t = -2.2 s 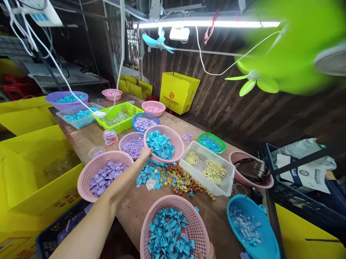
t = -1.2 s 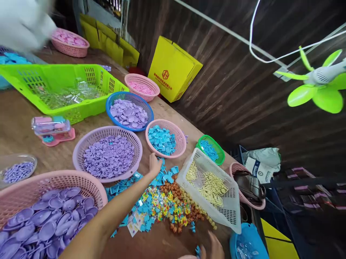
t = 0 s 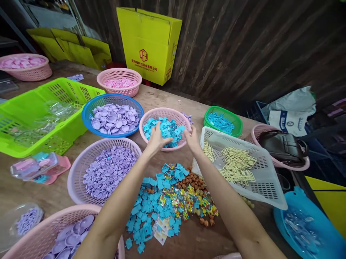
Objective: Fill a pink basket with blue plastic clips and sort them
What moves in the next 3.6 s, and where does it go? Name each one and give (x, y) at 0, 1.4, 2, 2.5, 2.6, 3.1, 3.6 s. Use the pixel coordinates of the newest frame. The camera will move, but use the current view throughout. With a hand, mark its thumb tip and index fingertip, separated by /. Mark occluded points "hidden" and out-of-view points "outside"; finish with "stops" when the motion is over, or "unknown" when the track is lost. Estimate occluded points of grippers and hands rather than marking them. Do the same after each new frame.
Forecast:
bunch of loose blue clips: (153, 205) (153, 204) (167, 156) (145, 216) (144, 214) (156, 204) (149, 152)
left hand: (170, 140)/(164, 125) (163, 190)/(171, 180) (166, 152)/(168, 150) (143, 195)/(148, 192) (139, 206)/(143, 200) (159, 208)/(162, 199) (144, 144)/(144, 146)
right hand: (184, 132)/(188, 128) (177, 180)/(171, 172) (179, 153)/(177, 150) unknown

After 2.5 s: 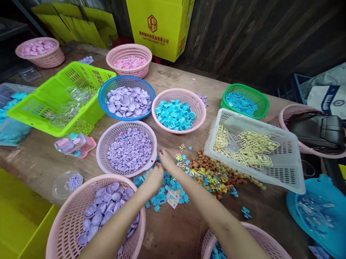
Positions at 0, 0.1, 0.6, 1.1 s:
bunch of loose blue clips: (159, 187) (159, 185) (168, 179) (162, 135)
left hand: (158, 171)/(162, 169) (154, 179)/(157, 175) (171, 182)/(174, 175) (158, 126)/(158, 128)

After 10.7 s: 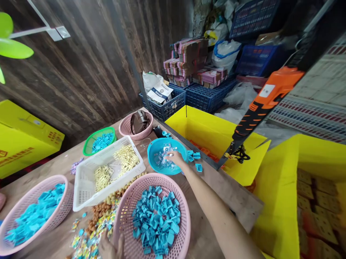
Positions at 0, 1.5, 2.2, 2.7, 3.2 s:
pink basket of darker blue clips: (153, 218) (157, 210) (159, 214) (153, 220) (147, 208)
right hand: (166, 157)/(167, 155) (179, 203)/(173, 203) (184, 214)/(178, 209) (184, 227)/(185, 220) (170, 217)/(172, 218)

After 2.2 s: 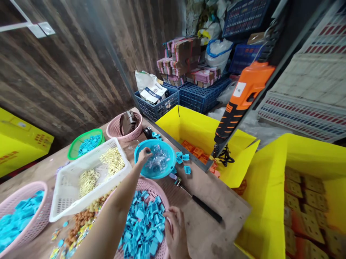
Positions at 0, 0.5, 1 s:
pink basket of darker blue clips: (142, 223) (138, 228) (131, 215)
left hand: (151, 154)/(151, 152) (141, 196)/(145, 187) outside
right hand: (168, 221)/(162, 216) (169, 235)/(172, 227) (155, 225)/(157, 225)

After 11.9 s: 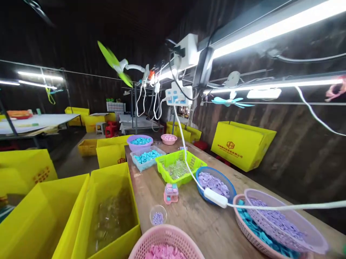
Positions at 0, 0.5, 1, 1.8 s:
pink basket of pink pieces: hidden hidden outside (176, 251)

